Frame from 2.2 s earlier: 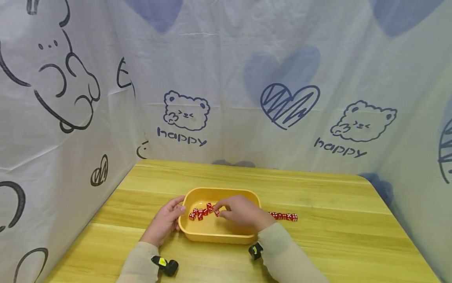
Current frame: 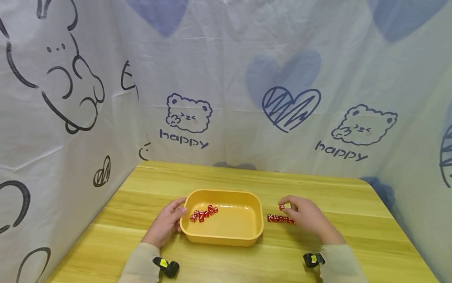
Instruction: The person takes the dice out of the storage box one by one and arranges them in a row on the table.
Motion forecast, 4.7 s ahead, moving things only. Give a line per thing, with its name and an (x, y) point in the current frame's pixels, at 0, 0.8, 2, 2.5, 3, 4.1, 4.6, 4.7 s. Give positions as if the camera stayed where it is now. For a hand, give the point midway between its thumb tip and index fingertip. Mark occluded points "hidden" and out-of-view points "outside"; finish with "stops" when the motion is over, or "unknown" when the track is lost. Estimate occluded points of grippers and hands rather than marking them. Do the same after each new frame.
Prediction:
red die with white pips: (282, 207) (300, 214) (300, 220) (300, 221) (300, 221) hidden hidden hidden
right hand: (276, 203) (293, 210) (293, 216) (293, 216) (292, 216) (282, 209) (268, 211) (265, 212)

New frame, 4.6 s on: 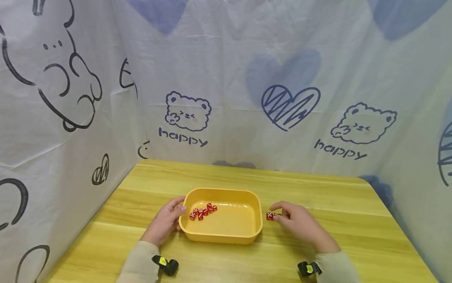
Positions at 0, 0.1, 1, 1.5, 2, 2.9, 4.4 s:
right hand: (268, 210) (265, 210) (226, 209) (210, 207) (205, 206) (208, 205) (207, 211)

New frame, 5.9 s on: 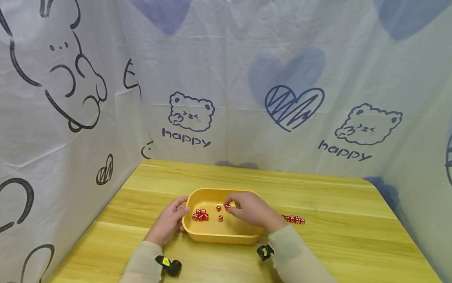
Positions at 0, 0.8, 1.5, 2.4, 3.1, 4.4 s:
red die with white pips: (227, 207) (249, 207) (275, 207) (308, 217) (307, 220) hidden
right hand: (224, 204) (244, 205) (269, 204) (300, 214) (299, 216) (292, 213)

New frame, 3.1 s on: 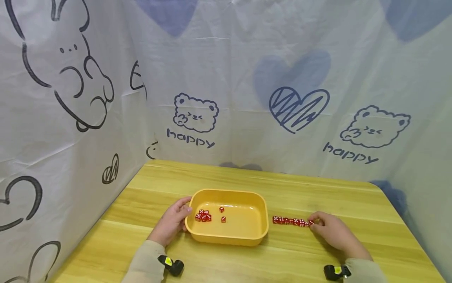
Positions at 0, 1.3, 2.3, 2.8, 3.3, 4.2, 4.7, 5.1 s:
right hand: (303, 218) (296, 215) (262, 213) (248, 214) (234, 214) (220, 213) (221, 217) (222, 220)

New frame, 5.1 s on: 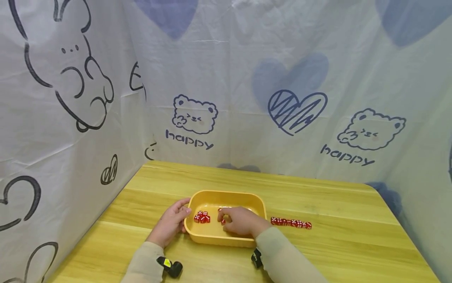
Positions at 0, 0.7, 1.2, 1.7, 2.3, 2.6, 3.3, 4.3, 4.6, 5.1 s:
red die with white pips: (223, 222) (225, 223) (225, 215) (230, 210) (240, 206) (247, 204) (267, 204) (310, 216) (314, 221) (313, 224)
right hand: (221, 220) (222, 221) (221, 212) (226, 207) (237, 204) (243, 202) (262, 202) (301, 212) (305, 217) (304, 222)

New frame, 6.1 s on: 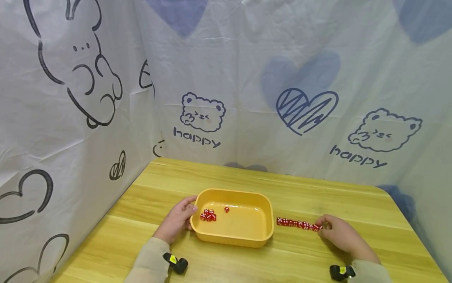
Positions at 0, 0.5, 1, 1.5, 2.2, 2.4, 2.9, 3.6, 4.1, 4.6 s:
red die with white pips: (227, 209) (227, 209) (227, 209) (227, 209) (227, 209) (227, 209) (227, 209) (227, 209) (227, 209) (228, 219)
right hand: (310, 224) (307, 218) (297, 211) (284, 211) (260, 214) (255, 213) (238, 211) (227, 208) (226, 208) (227, 216)

